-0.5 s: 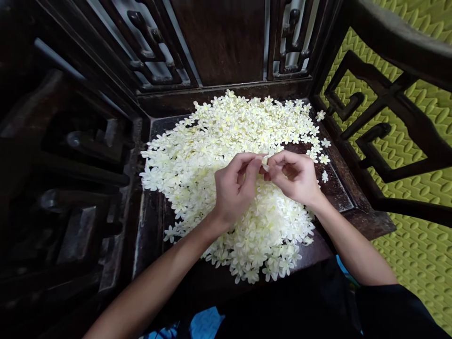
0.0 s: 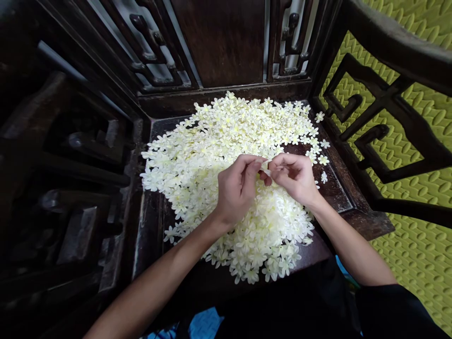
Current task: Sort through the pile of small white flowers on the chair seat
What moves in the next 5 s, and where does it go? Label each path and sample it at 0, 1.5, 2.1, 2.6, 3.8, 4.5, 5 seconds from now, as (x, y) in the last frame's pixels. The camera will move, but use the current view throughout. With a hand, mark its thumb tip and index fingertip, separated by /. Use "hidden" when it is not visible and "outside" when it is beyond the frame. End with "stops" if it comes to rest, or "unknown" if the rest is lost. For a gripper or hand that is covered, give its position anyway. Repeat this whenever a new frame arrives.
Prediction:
small stack of white flowers: (266, 167) (260, 165) (246, 153) (261, 154) (264, 158) (263, 159) (249, 157)
left hand: (262, 166)/(266, 165) (257, 160)/(259, 168) (239, 149)/(244, 158) (258, 163)/(262, 157) (262, 168)/(263, 159) (257, 168)/(261, 159) (244, 155)/(248, 161)
right hand: (269, 176)/(272, 178) (263, 175)/(263, 180) (267, 180)/(287, 188) (265, 169)/(262, 163) (265, 169)/(266, 168) (261, 175)/(264, 170) (262, 177)/(267, 180)

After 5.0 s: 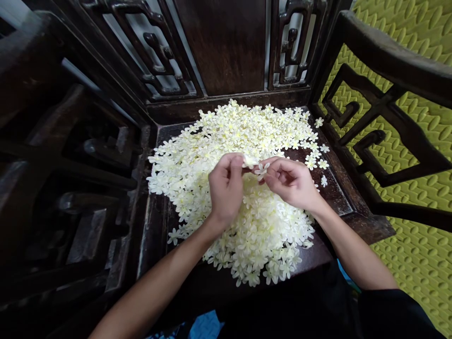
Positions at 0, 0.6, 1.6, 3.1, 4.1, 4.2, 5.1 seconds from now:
small stack of white flowers: (251, 162) (263, 160) (264, 157) (263, 158) (263, 158) (263, 158) (264, 167)
left hand: (246, 159)/(250, 166) (258, 169)/(263, 161) (260, 169)/(266, 161) (262, 171)/(267, 164) (261, 171)/(267, 164) (261, 171)/(267, 164) (259, 168)/(263, 165)
right hand: (264, 181)/(269, 184) (267, 175)/(264, 170) (266, 174)/(263, 169) (266, 174)/(263, 169) (266, 174)/(263, 169) (266, 174)/(263, 168) (269, 177)/(271, 178)

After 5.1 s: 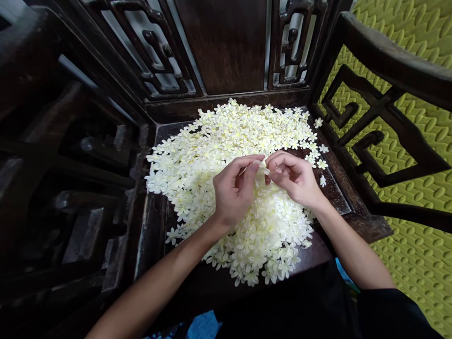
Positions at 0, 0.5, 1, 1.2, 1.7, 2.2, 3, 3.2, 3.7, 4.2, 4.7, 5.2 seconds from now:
small stack of white flowers: (311, 161) (311, 161) (311, 161) (311, 161) (311, 158) (311, 157) (268, 161) (266, 167) (250, 164) (260, 163) (265, 158) (264, 157)
left hand: (258, 167)/(262, 164) (259, 170)/(264, 166) (256, 168)/(260, 166) (256, 168)/(260, 166) (238, 155)/(241, 157) (222, 148)/(221, 141) (270, 172)/(262, 151) (270, 174)/(270, 165) (256, 167)/(250, 164) (259, 170)/(257, 159) (263, 172)/(264, 156) (262, 171)/(265, 159)
right hand: (268, 177)/(270, 177) (261, 179)/(266, 176) (265, 178)/(269, 178) (266, 179)/(270, 178) (278, 154)/(280, 159) (309, 158)/(313, 153) (275, 169)/(274, 158) (271, 175)/(271, 165) (286, 152)/(286, 147) (264, 176)/(266, 174) (270, 166)/(270, 154) (270, 165)/(268, 161)

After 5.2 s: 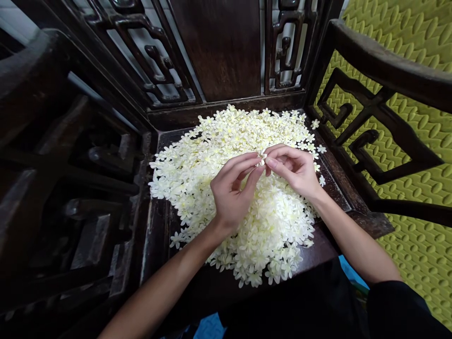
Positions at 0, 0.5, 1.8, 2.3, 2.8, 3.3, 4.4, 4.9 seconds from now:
small stack of white flowers: (263, 159) (262, 160) (259, 162) (258, 164) (257, 165) (245, 157) (261, 159) (261, 159)
left hand: (262, 172)/(263, 161) (260, 173)/(263, 158) (263, 171)/(258, 160) (257, 168)/(255, 166) (249, 164)/(249, 172) (240, 158)/(242, 163) (258, 170)/(262, 161) (259, 170)/(262, 162)
right hand: (268, 166)/(267, 163) (267, 166)/(267, 158) (267, 165)/(264, 165) (266, 171)/(264, 172) (272, 167)/(272, 171) (274, 175)/(275, 176) (266, 172)/(262, 168) (266, 173)/(262, 168)

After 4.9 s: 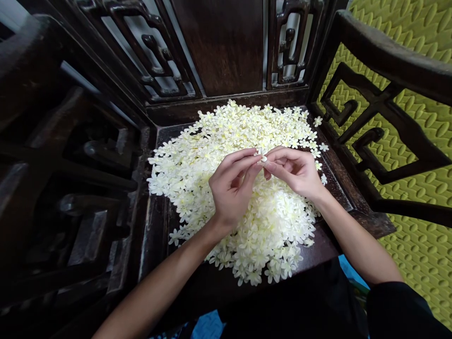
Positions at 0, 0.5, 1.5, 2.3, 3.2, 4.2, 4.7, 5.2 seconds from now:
small stack of white flowers: (263, 156) (263, 157) (263, 156) (244, 153) (260, 156) stops
left hand: (260, 167)/(263, 159) (259, 169)/(264, 159) (260, 169)/(265, 160) (238, 151)/(240, 156) (258, 165)/(261, 158) (260, 165)/(262, 159) (263, 168)/(263, 161) (261, 166)/(263, 162)
right hand: (267, 171)/(263, 165) (268, 171)/(264, 166) (269, 171)/(266, 167) (278, 175)/(282, 178) (265, 171)/(263, 168) stops

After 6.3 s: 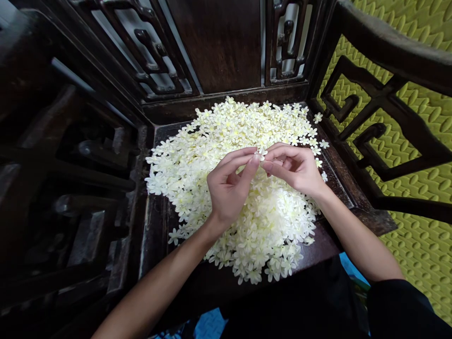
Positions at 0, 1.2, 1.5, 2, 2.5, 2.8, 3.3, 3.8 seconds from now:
small stack of white flowers: (261, 153) (257, 162) (245, 155) (260, 157) (260, 156) (260, 156) (261, 155) (250, 159)
left hand: (259, 164)/(262, 160) (251, 160)/(252, 163) (237, 151)/(240, 158) (255, 162)/(258, 161) (256, 163)/(259, 162) (257, 163)/(259, 162) (261, 165)/(260, 161) (242, 153)/(244, 159)
right hand: (263, 170)/(264, 166) (270, 173)/(271, 174) (277, 179)/(279, 181) (263, 174)/(262, 166) (262, 175)/(262, 167) (262, 174)/(262, 166) (264, 174)/(265, 168) (273, 180)/(275, 181)

